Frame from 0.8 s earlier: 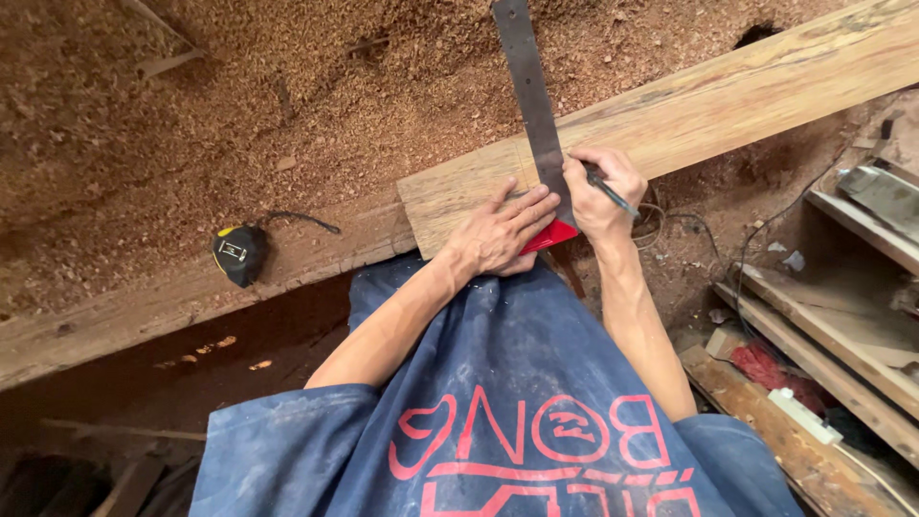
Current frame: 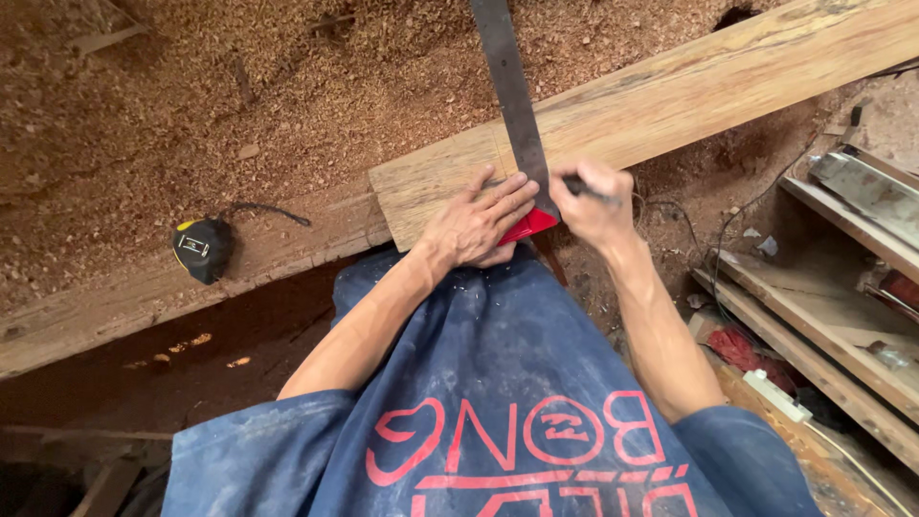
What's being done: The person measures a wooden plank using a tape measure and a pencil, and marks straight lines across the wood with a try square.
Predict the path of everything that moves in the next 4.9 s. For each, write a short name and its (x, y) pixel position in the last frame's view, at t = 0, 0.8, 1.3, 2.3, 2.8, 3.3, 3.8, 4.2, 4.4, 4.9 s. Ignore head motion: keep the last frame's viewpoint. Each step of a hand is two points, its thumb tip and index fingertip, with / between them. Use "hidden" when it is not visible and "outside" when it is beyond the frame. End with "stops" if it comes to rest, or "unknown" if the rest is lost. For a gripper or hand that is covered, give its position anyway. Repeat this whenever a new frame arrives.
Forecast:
try square with red handle: (521, 126) (523, 122) (506, 125) (498, 160) (481, 143) (476, 128) (476, 108) (479, 104) (478, 102) (471, 97)
black pencil: (586, 188) (642, 220) (600, 202) (709, 8) (706, 86) (712, 7) outside outside (608, 17) (471, 122)
long wooden plank with dark grain: (653, 108) (653, 108) (653, 108) (653, 108) (657, 99) (628, 97) (602, 101) (595, 103) (576, 114) (589, 107)
left hand: (507, 253)/(529, 200) (516, 246)/(532, 204) (500, 247)/(501, 199) (473, 254)/(463, 240) (530, 210)/(517, 209) (519, 202)/(507, 201) (514, 187)/(505, 189) (513, 184)/(510, 187) (512, 181)/(511, 184) (508, 173)/(510, 182)
right hand: (553, 174)/(555, 168) (585, 208)/(588, 204) (553, 206)/(548, 200) (699, 38)/(678, 76) (683, 88)/(684, 99) (686, 57)/(683, 77) (601, 36)/(593, 43) (591, 51)/(584, 44) (558, 71)/(559, 56) (465, 157)/(457, 151)

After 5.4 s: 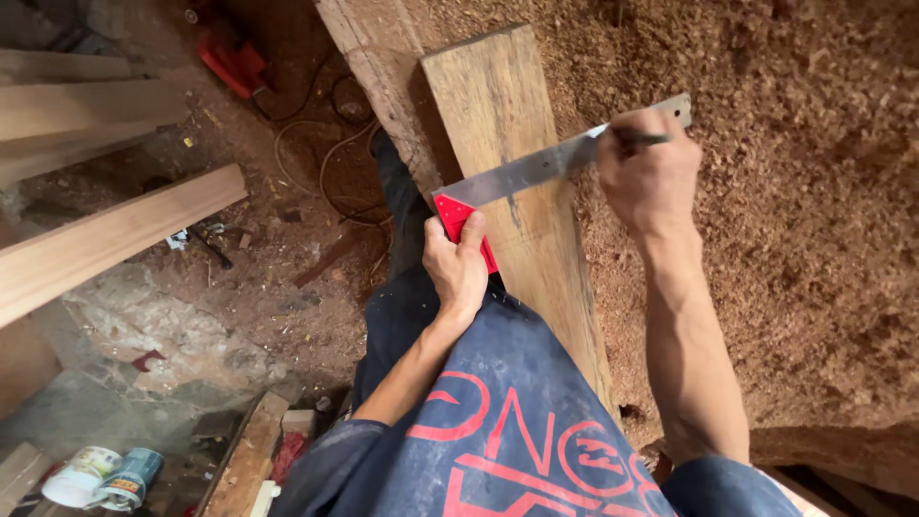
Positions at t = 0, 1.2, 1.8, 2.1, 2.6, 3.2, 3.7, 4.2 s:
try square with red handle: (538, 168) (525, 257) (513, 257) (528, 255) (539, 252) (551, 258) (719, 249) (682, 373)
black pencil: (638, 138) (627, 216) (624, 217) (639, 215) (617, 230) (606, 228) (806, 324) (755, 444)
long wooden plank with dark grain: (553, 280) (553, 280) (553, 280) (553, 280) (553, 280) (553, 280) (565, 324) (568, 350)
left hand: (476, 215)/(460, 221) (612, 307)/(618, 259) (611, 303)/(598, 241) (614, 301)/(620, 272) (566, 287)/(581, 288) (561, 287)/(581, 293) (563, 385)/(616, 370) (547, 392)/(600, 395)
right hand: (604, 130)/(612, 128) (600, 250)/(621, 261) (595, 255)/(620, 267) (609, 251)/(634, 263) (595, 265)/(621, 278) (589, 262)/(620, 277) (722, 336)/(738, 327) (669, 443)/(664, 429)

